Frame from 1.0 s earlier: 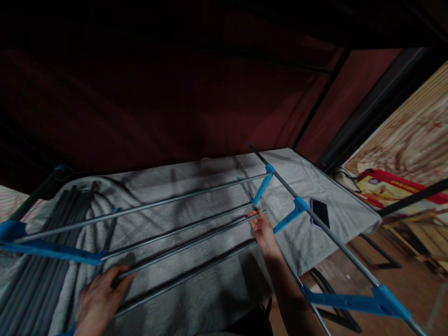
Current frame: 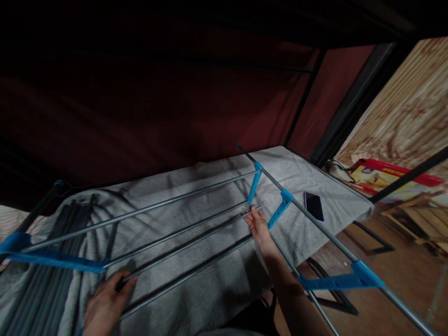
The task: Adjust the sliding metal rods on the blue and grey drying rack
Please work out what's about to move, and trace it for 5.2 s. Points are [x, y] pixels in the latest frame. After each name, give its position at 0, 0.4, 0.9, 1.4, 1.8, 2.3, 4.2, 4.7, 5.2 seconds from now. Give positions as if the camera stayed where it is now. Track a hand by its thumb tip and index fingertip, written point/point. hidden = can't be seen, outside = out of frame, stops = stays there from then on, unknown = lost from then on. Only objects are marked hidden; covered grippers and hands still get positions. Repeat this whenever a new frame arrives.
grey metal rod: [196, 241] [195, 243] [193, 244] [196, 240] [198, 240] [206, 240] [204, 244] [202, 243] [197, 246]
left hand: [131, 277]/[129, 275] [131, 276]/[128, 275] [131, 278]/[129, 274] [128, 278]/[125, 275] [130, 280]/[127, 279] [132, 282]/[132, 277] [131, 284]/[132, 281] [128, 286]/[130, 278] [126, 285]/[128, 279]

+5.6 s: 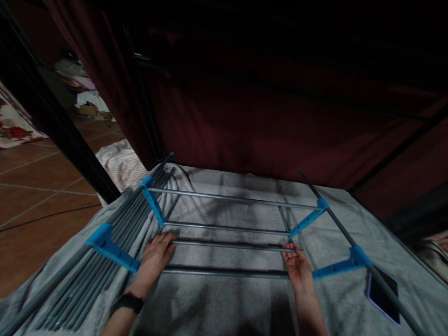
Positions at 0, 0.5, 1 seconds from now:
right hand: [294, 248]/[296, 248] [300, 247]/[298, 248] [304, 251]/[300, 247]

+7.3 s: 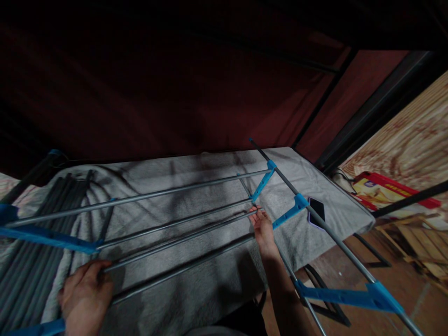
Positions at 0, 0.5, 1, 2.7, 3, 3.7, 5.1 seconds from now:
grey metal rod: [190, 238] [196, 236] [206, 234] [205, 237] [207, 237] [194, 237] [194, 237]
left hand: [105, 271]/[109, 266] [110, 273]/[117, 266] [127, 268]/[125, 265] [125, 269]/[131, 263] [125, 270]/[130, 261] [115, 269]/[116, 265] [112, 266]/[114, 262]

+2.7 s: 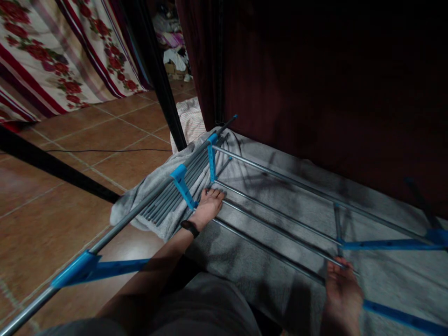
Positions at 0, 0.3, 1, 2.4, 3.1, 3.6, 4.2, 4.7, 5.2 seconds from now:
grey metal rod: [274, 229] [275, 230] [268, 221] [268, 221] [276, 227] [267, 222] [275, 228] stops
left hand: [221, 202]/[223, 200] [221, 202]/[223, 199] [218, 196]/[218, 195] [219, 194]/[218, 192] [218, 203]/[228, 201] [239, 211]/[245, 212] [251, 217]/[254, 219] [250, 217]/[252, 219] [243, 214]/[247, 209]

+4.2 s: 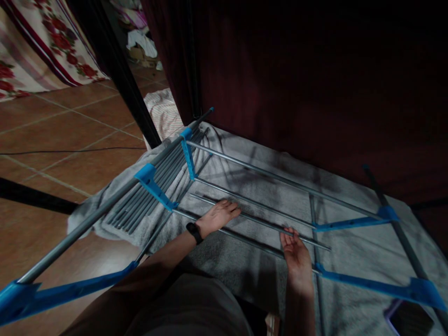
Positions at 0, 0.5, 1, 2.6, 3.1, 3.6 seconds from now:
grey metal rod: [257, 221] [259, 222] [260, 222] [250, 212] [247, 211] [241, 211]
left hand: [233, 214]/[237, 215] [233, 213]/[235, 215] [225, 211]/[229, 206] [199, 184]/[195, 185] [193, 182]/[190, 186] unknown
right hand: [292, 235]/[296, 234] [294, 235]/[297, 235] [295, 235]/[297, 234] [316, 239]/[316, 239] [319, 239]/[318, 244] [321, 243]/[317, 240]

